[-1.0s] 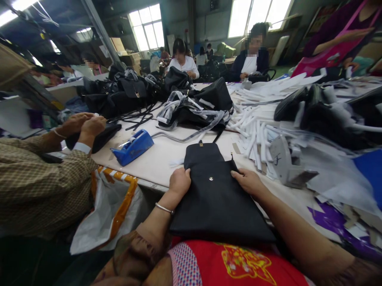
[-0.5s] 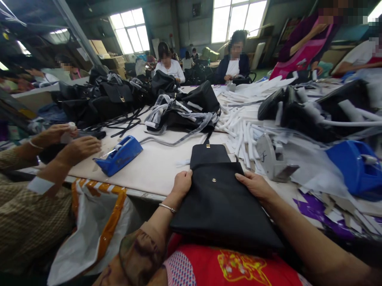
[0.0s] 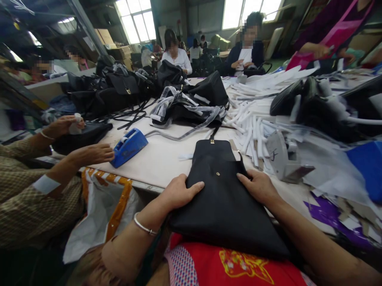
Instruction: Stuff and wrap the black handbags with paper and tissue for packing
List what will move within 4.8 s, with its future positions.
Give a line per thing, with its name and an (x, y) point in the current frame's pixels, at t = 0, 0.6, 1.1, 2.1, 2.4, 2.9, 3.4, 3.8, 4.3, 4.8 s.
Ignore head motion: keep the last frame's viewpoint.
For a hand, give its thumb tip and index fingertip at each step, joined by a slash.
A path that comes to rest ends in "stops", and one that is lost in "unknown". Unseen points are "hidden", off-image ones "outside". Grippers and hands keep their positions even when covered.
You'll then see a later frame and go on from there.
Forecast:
black handbag with gold buckle: (221, 199) (219, 201) (220, 199) (216, 193) (217, 184) (219, 186) (219, 186) (219, 186) (218, 191) (215, 206)
white tissue sheet: (331, 171) (331, 171) (331, 171) (331, 171) (331, 171) (331, 171) (326, 159) (330, 161) (297, 139) (209, 172)
left hand: (201, 184)/(189, 185) (202, 184)/(205, 178) (232, 199)/(226, 172) (224, 191)/(216, 168) stops
right hand: (239, 174)/(242, 181) (235, 176)/(241, 184) (235, 175)/(238, 183) (219, 189)/(217, 172) (268, 175)/(261, 168) (311, 171)/(311, 171) (328, 169)/(319, 167) (328, 171)/(324, 173) (298, 146)/(299, 149) (197, 148)/(200, 149)

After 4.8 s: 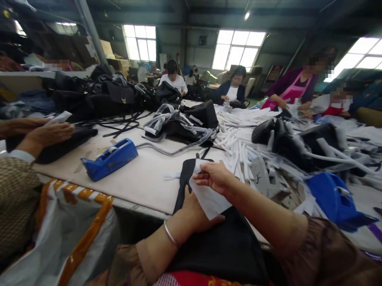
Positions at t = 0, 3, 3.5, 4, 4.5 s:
black handbag with gold buckle: (212, 230) hidden (211, 227) (211, 224) (212, 222)
right hand: (198, 167)/(201, 168) (207, 181)/(211, 183) (195, 195)/(191, 183) (201, 203)/(196, 184) (205, 206)/(197, 187)

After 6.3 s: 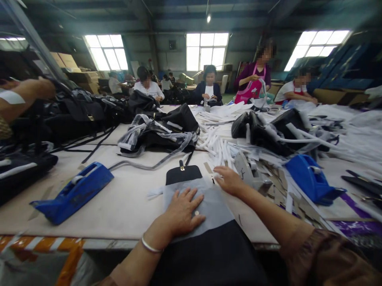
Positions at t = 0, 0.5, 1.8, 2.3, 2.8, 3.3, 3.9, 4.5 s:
black handbag with gold buckle: (200, 230) (202, 234) (199, 237) (203, 244) (202, 240) (202, 241) (208, 247) (212, 244)
white tissue sheet: (196, 207) (198, 206) (194, 209) (201, 217) (196, 224) (191, 228) (199, 214) (211, 214)
white foam tube: (214, 165) (192, 157) (182, 191) hidden hidden hidden hidden hidden
left hand: (204, 218)/(204, 195) (205, 220)/(204, 196) (203, 220)/(200, 197) (197, 224)/(200, 201) (180, 218)/(167, 203) (172, 219)/(168, 204) (196, 228)/(199, 215) (201, 210)/(200, 215)
right hand: (217, 178)/(213, 172) (210, 170)/(205, 163) (181, 174)/(185, 165) (193, 198)/(194, 200) (197, 208)/(200, 214) (198, 218)/(199, 222) (207, 226)/(199, 219) (223, 212)/(220, 203)

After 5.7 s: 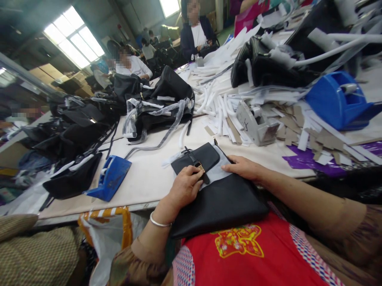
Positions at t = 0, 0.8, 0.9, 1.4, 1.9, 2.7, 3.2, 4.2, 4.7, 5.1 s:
white tissue sheet: (214, 171) (202, 172) (201, 176) (199, 180) (198, 185) (198, 183) (207, 174) (211, 174) (212, 174) (214, 172)
right hand: (221, 168)/(219, 165) (211, 152)/(211, 159) (211, 154)/(212, 146) (201, 168)/(194, 165) (194, 180)/(200, 179) (193, 169)/(200, 174) (219, 159)/(224, 161) (220, 160)/(216, 159) stops

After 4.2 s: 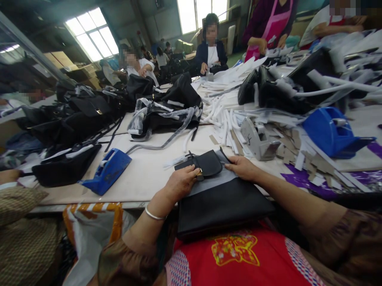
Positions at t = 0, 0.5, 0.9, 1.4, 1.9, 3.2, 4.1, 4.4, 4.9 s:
white tissue sheet: (215, 180) (216, 179) (218, 178) (220, 178) (222, 179) (208, 184) (207, 188) (206, 187) (202, 187)
left hand: (194, 179)/(200, 171) (202, 176)/(204, 172) (206, 174)/(207, 170) (208, 177)/(208, 172) (206, 187)/(209, 174) (203, 190)/(197, 173) (204, 192)/(201, 175) (199, 191)/(188, 169) (190, 191)/(177, 172)
right hand: (225, 167)/(221, 166) (225, 167)/(221, 167) (226, 167)/(221, 166) (225, 164)/(221, 164) (227, 164)/(221, 163) (204, 172)/(208, 178) (215, 183)/(203, 180) (212, 181)/(203, 179) (212, 184)/(203, 181)

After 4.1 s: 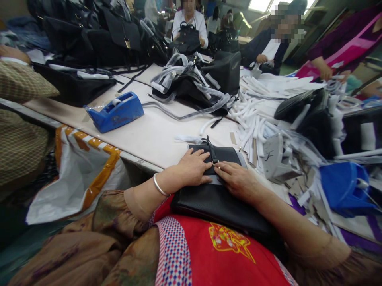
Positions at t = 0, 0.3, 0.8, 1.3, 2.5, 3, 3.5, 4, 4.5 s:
white tissue sheet: (215, 179) (214, 178) (210, 176) (216, 177) (223, 175) (224, 174) (220, 168) (219, 164) (224, 172)
left hand: (211, 181)/(213, 165) (206, 178)/(203, 152) (197, 173)/(191, 150) (211, 186)/(215, 181) (202, 164)/(193, 148) (218, 168)/(225, 162) (215, 148)/(219, 145) (212, 143)/(217, 142) (205, 160)/(219, 161)
right hand: (225, 178)/(214, 170) (223, 175)/(214, 169) (221, 177)/(213, 171) (221, 169)/(217, 173) (249, 178)/(244, 165) (236, 185)/(226, 177) (235, 183)/(224, 173) (240, 182)/(232, 171) (248, 159)/(241, 157)

